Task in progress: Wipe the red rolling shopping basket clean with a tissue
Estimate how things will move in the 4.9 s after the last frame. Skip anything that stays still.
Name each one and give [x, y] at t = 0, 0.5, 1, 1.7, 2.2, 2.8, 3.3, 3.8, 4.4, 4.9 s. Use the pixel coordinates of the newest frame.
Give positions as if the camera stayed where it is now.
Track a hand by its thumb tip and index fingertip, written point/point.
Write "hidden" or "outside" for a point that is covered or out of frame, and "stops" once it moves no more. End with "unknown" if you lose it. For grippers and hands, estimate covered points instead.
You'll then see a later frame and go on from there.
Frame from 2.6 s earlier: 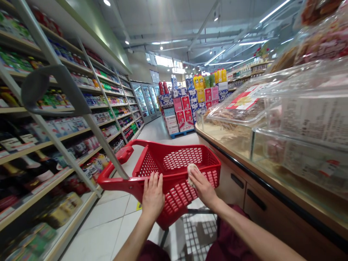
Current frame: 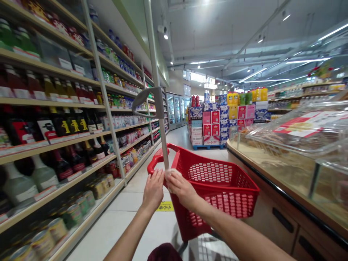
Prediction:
red rolling shopping basket: [202, 187] [200, 189] [203, 189] [203, 187] [206, 181] [202, 181] [203, 181] stops
crumpled white tissue: [171, 175] [157, 131] [166, 151] [176, 177] [198, 181] [255, 186] [243, 185] [237, 184] [230, 183] [222, 206]
left hand: [158, 183]/[165, 172] [157, 184]/[164, 172] [160, 186]/[167, 173] [160, 187]/[167, 172] [183, 190]/[187, 176] [187, 190]/[189, 176] [191, 191]/[192, 177] [191, 193]/[192, 178] stops
right hand: [171, 190]/[166, 185] [163, 146]/[155, 140] [165, 164]/[159, 160] [181, 185]/[175, 177] [206, 188]/[197, 177] [252, 191]/[243, 180] [248, 194]/[239, 180] unknown

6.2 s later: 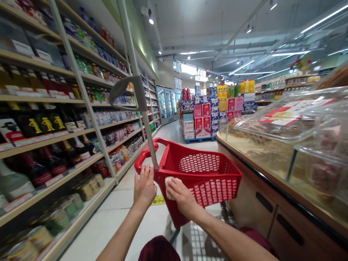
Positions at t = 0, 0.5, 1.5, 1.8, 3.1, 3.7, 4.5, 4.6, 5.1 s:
crumpled white tissue: [169, 186] [169, 174] [218, 174] [217, 174] [176, 175] [154, 172] [200, 182] [196, 176] [212, 164]
left hand: [152, 183]/[153, 167] [151, 184]/[154, 168] [169, 186]/[172, 171] [169, 185]/[172, 171] [144, 178]/[148, 163] [148, 181]/[144, 178] [178, 174]/[178, 183] [185, 175]/[185, 183] [213, 170]/[211, 159]
right hand: [174, 195]/[167, 190] [175, 177]/[169, 169] [220, 177]/[214, 172] [227, 180]/[219, 172] [176, 178]/[168, 171] [157, 184]/[150, 182] [205, 186]/[195, 176] [205, 182]/[194, 172] [213, 170]/[209, 151]

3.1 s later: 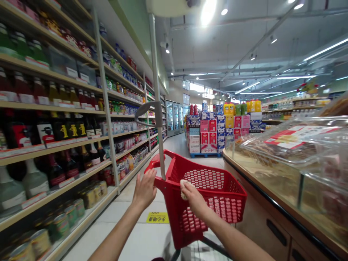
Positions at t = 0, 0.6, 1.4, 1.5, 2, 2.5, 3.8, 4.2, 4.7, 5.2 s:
red rolling shopping basket: [197, 192] [195, 197] [199, 193] [197, 190] [198, 188] [187, 186] [187, 198] [187, 195] [192, 197] [192, 198]
crumpled white tissue: [183, 188] [164, 182] [207, 197] [203, 189] [219, 179] [213, 184] [189, 183] [196, 183] [188, 185] [163, 185]
left hand: [153, 187]/[158, 173] [157, 190]/[153, 187] [186, 186]/[186, 195] [193, 188]/[192, 196] [219, 185]/[218, 174] [210, 187]/[212, 183] [189, 194]/[192, 188] [194, 192]/[196, 187] [187, 194]/[189, 187] [166, 191]/[169, 184]
right hand: [183, 191]/[176, 183] [166, 194]/[159, 191] [212, 201]/[202, 189] [212, 197]/[202, 186] [220, 185]/[216, 167] [229, 191]/[221, 186] [216, 183]/[211, 175] [214, 185]/[209, 176] [220, 185]/[215, 176] [223, 186]/[217, 178]

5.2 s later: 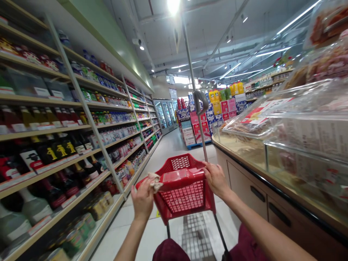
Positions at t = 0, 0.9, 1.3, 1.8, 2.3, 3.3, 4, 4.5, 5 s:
crumpled white tissue: [154, 181] [165, 175] [143, 179] [143, 180] [161, 176] [178, 169] [182, 173] [169, 173] [162, 176]
left hand: [158, 185]/[160, 179] [169, 182]/[169, 173] [149, 189]/[149, 181] [148, 190]/[148, 180] [161, 187]/[161, 177] [178, 180]/[179, 172] [179, 182]/[181, 174] [171, 182]/[173, 175] [166, 185]/[168, 177]
right hand: [205, 170]/[201, 164] [212, 169]/[208, 164] [215, 170]/[209, 165] [217, 170]/[212, 165] [214, 172]/[209, 168] [206, 173]/[202, 168] [209, 171]/[204, 166] stops

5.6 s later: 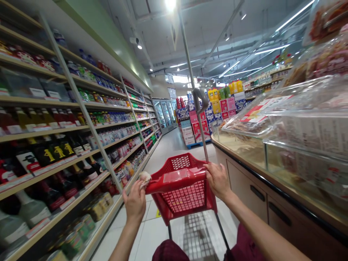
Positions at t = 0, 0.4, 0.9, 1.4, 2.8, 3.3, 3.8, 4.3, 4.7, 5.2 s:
crumpled white tissue: [145, 178] [141, 179] [170, 172] [189, 172] [206, 166] [203, 166] [211, 161] [209, 164] [207, 165] [190, 179]
left hand: [146, 187]/[148, 180] [147, 187]/[149, 180] [167, 183]/[169, 176] [179, 182]/[183, 175] [177, 189]/[172, 173] [176, 189]/[172, 174] [180, 188]/[175, 173] stops
right hand: [208, 171]/[203, 166] [208, 172]/[204, 167] [208, 172]/[203, 167] [208, 172]/[203, 168] [207, 164]/[203, 165] [205, 161]/[202, 165] [209, 159]/[205, 154] [200, 180]/[197, 168] [207, 166]/[200, 163] [199, 173]/[192, 166]

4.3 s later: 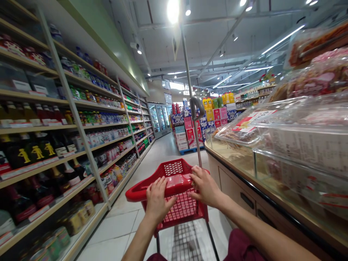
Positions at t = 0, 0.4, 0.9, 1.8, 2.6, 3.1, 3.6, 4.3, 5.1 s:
crumpled white tissue: [203, 170] [201, 172] [183, 186] [192, 176] [190, 181] [203, 169] [197, 173] [207, 169] [180, 186]
left hand: [173, 195]/[168, 180] [172, 195]/[169, 180] [171, 194]/[168, 179] [176, 191]/[173, 178] [179, 189]/[175, 177] [181, 190]/[176, 178] [182, 190]/[177, 178] [170, 191]/[165, 179] [182, 188]/[178, 186]
right hand: [194, 187]/[191, 174] [201, 173]/[195, 170] [193, 180]/[186, 173] [196, 176]/[189, 170] [196, 180]/[189, 172] [201, 174]/[195, 167] [201, 175]/[194, 168] [209, 171]/[203, 164] [186, 181]/[178, 176]

